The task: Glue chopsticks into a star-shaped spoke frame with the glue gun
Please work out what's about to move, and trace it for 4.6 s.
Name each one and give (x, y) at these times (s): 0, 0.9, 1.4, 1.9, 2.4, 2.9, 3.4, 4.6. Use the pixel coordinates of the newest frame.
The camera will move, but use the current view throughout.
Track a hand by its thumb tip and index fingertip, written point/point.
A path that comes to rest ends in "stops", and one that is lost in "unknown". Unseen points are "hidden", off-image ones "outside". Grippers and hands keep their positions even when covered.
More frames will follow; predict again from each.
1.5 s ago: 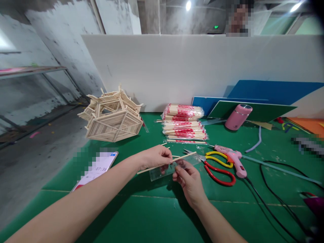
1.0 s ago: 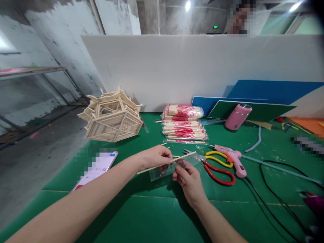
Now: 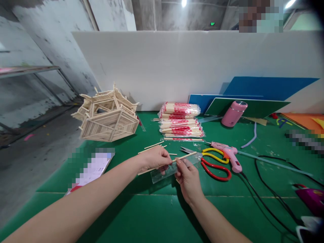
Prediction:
wooden chopstick: (168, 163) (170, 161) (170, 160) (169, 161) (169, 162) (168, 162) (163, 153) (174, 152)
clear plastic ruler: (175, 169) (177, 167) (177, 165) (177, 165) (177, 166) (175, 167) (167, 175) (160, 183)
left hand: (174, 163)/(171, 167) (175, 162)/(172, 166) (174, 161)/(172, 166) (173, 161)/(172, 167) (173, 162)/(172, 168) (172, 163)/(171, 167) (169, 152)/(167, 156) (182, 151)/(180, 153)
right hand: (178, 160)/(177, 163) (180, 160)/(177, 161) (179, 160)/(176, 159) (179, 160)/(177, 160) (179, 160)/(177, 160) (178, 161)/(175, 160) (173, 163)/(171, 167) (168, 167)/(164, 171)

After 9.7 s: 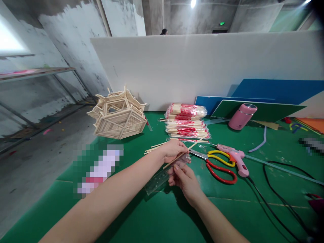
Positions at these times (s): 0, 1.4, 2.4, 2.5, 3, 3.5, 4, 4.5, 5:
left hand: (190, 152)/(189, 153) (190, 152)/(189, 152) (191, 151)/(189, 151) (191, 151)/(189, 151) (190, 151)/(189, 151) (185, 148)/(183, 149) (186, 148)/(185, 150) stops

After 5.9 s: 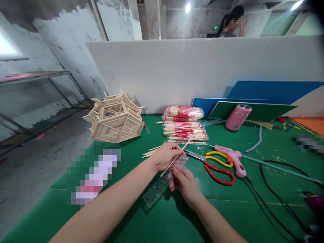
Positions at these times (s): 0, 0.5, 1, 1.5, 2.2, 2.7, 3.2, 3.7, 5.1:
wooden chopstick: (178, 156) (177, 156) (177, 157) (177, 157) (177, 158) (176, 158) (177, 157) (176, 158) (161, 163)
clear plastic ruler: (166, 180) (166, 180) (166, 180) (166, 182) (166, 182) (166, 181) (166, 181) (164, 182) (181, 167)
left hand: (185, 151)/(182, 153) (185, 152)/(182, 153) (184, 152)/(182, 154) (185, 153)/(181, 153) (185, 153)/(181, 154) (183, 154)/(181, 154) (185, 154)/(182, 155) (183, 154)/(181, 156) (163, 164)/(162, 169)
right hand: (173, 168)/(171, 171) (172, 168)/(170, 172) (173, 168)/(171, 174) (172, 168)/(170, 174) (172, 168)/(170, 175) (171, 169)/(170, 175) (171, 169)/(169, 173) (170, 169)/(168, 173) (190, 154)/(186, 155)

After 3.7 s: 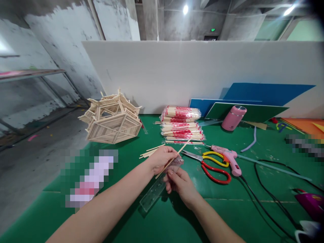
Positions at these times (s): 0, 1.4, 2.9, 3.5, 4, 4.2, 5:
wooden chopstick: (174, 159) (159, 164) (168, 158) (170, 153) (177, 153) stops
clear plastic ruler: (162, 183) (178, 168) (175, 170) (169, 176) (168, 179) stops
left hand: (181, 155)/(179, 157) (161, 165)/(160, 170) (173, 159)/(169, 161) (177, 151)/(174, 154) (184, 149)/(182, 150) (184, 150)/(183, 151) (187, 149)/(183, 151)
right hand: (168, 170)/(165, 174) (187, 155)/(183, 156) (181, 160)/(178, 161) (175, 164)/(173, 166) (173, 166)/(170, 170) stops

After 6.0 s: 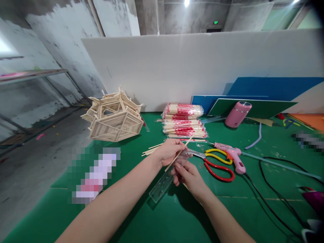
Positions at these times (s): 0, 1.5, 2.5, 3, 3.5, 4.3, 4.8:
wooden chopstick: (179, 153) (179, 152) (177, 151) (165, 157) (166, 160) (170, 163) (169, 164)
clear plastic ruler: (171, 175) (170, 175) (168, 176) (177, 169) stops
left hand: (189, 147)/(186, 148) (188, 147)/(186, 148) (184, 147)/(181, 149) (173, 154)/(169, 156) (174, 157)/(171, 160) (178, 161)/(174, 164) (179, 160)/(174, 164)
right hand: (175, 164)/(173, 168) (175, 164)/(173, 168) (173, 163)/(171, 167) (181, 158)/(178, 160) (180, 159)/(177, 162) (181, 157)/(179, 159) (182, 157)/(178, 158)

